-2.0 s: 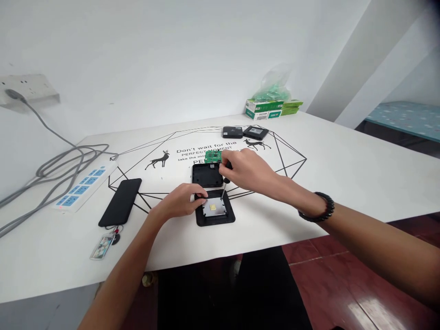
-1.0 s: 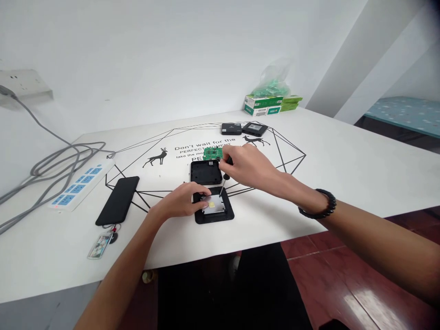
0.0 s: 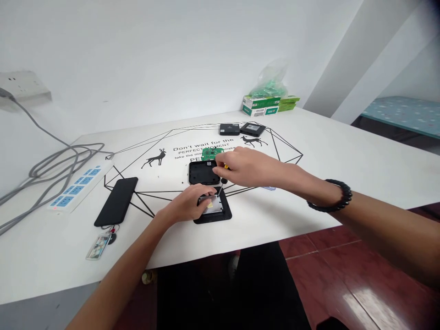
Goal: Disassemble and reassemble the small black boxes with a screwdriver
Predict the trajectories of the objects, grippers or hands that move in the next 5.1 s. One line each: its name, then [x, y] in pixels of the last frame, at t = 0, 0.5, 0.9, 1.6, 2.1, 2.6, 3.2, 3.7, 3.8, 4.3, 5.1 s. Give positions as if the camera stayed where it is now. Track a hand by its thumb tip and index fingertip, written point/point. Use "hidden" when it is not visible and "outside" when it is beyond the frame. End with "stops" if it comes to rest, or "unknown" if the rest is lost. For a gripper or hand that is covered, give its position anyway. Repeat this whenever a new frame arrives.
black and yellow screwdriver: [224, 175] [223, 174] [223, 174] [224, 172] [224, 171] [223, 169] [229, 169] [237, 169] [243, 172] [236, 181] [230, 182]
left hand: [208, 200]/[216, 196] [217, 204]/[219, 199] [217, 205]/[219, 199] [217, 204]/[221, 197] [217, 204]/[220, 197] [217, 204]/[220, 198] [213, 194]/[221, 197] [217, 190]/[219, 195] [210, 186]/[212, 191] [176, 182]/[183, 182] [217, 209]/[225, 207]
right hand: [218, 172]/[225, 173] [219, 172]/[221, 172] [216, 175]/[213, 169] [216, 169]/[216, 167] [217, 169]/[217, 168] [216, 169]/[219, 172] [224, 172]/[223, 167] [232, 171]/[233, 171] [235, 173]/[239, 174] [231, 184]/[237, 184] [225, 186]/[224, 182]

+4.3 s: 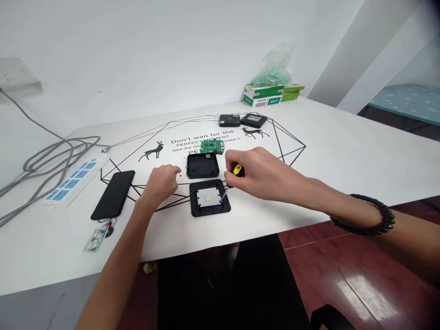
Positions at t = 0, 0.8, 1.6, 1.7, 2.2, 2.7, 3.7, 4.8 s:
black and yellow screwdriver: [235, 173] [229, 174] [227, 181] [226, 176] [225, 175] [228, 175] [235, 173] [236, 176]
left hand: [174, 175]/[181, 175] [216, 202]/[224, 200] [215, 202]/[222, 202] [215, 202]/[221, 202] [215, 202]/[221, 201] [217, 202]/[223, 202] [217, 205]/[222, 201] [220, 203]/[224, 203]
right hand: [229, 176]/[236, 176] [223, 178]/[222, 174] [218, 179]/[219, 174] [218, 181]/[217, 174] [219, 177]/[216, 171] [222, 177]/[221, 175] [227, 176]/[225, 173] [223, 187]/[227, 180]

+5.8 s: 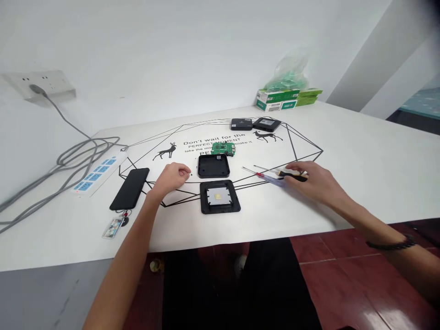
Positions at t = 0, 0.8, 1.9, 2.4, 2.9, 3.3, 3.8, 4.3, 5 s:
black and yellow screwdriver: [285, 175] [299, 178] stops
silver metal plate with yellow pad: [219, 196] [219, 189] [214, 169] [214, 168] [214, 163] [215, 161] [215, 165] stops
left hand: [186, 175]/[190, 176] [211, 184]/[212, 180] [210, 180]/[206, 166] [208, 178]/[208, 159] [208, 170]/[210, 149] [208, 169]/[211, 149] [209, 175]/[211, 155] stops
right hand: [287, 176]/[285, 174] [222, 198]/[221, 187] [221, 180]/[214, 158] [218, 177]/[216, 159] [221, 167]/[217, 151] [222, 167]/[216, 150] [221, 174]/[215, 156] [221, 170]/[215, 155] [222, 171]/[216, 155]

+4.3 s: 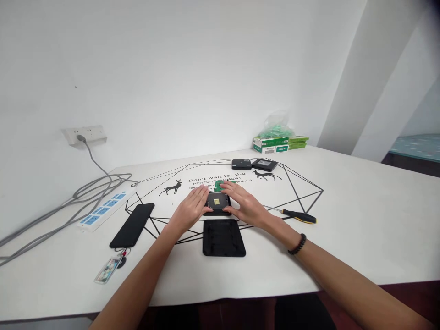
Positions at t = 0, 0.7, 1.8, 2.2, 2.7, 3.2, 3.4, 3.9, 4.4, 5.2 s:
silver metal plate with yellow pad: [217, 201] [219, 201] [247, 198] stops
left hand: [212, 209]/[213, 189] [214, 211]/[214, 191] [177, 199]/[179, 192] [157, 206]/[145, 202] [150, 215]/[136, 215] [154, 210]/[138, 204] [171, 201]/[170, 196] [177, 213]/[181, 210] [152, 233]/[149, 218] [140, 243]/[131, 224]
right hand: [224, 207]/[217, 191] [225, 208]/[218, 192] [250, 202]/[253, 201] [249, 186]/[254, 185] [250, 186]/[252, 187] [250, 187]/[251, 187] [250, 187]/[251, 187] [249, 187]/[249, 189] [250, 186]/[250, 187] [251, 186]/[252, 182]

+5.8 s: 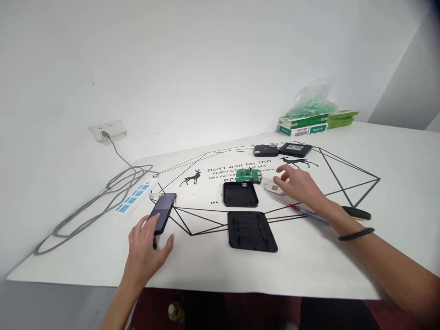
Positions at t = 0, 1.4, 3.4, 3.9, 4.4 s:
silver metal plate with yellow pad: [274, 187] [267, 182] stops
left hand: [168, 233]/[161, 215] [156, 200]/[162, 193] [159, 204]/[167, 200] [170, 213]/[182, 206] [226, 224]/[233, 220]

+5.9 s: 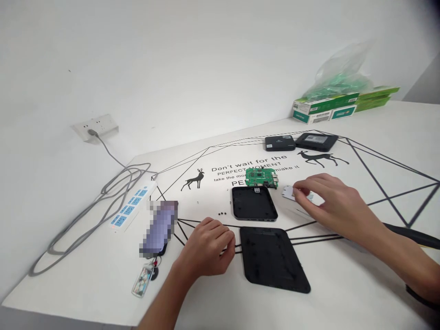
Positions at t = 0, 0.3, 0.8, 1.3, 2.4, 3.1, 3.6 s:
left hand: [231, 238]/[234, 246] [231, 238]/[233, 247] [232, 238]/[233, 247] [231, 238]/[232, 247] [220, 223]/[214, 241] [227, 230]/[217, 247] [230, 230]/[220, 248]
right hand: [295, 191]/[295, 193] [295, 191]/[294, 193] [294, 191]/[294, 193] [294, 192]/[293, 195] [294, 191]/[294, 197] [288, 190]/[294, 199] [283, 190]/[293, 201]

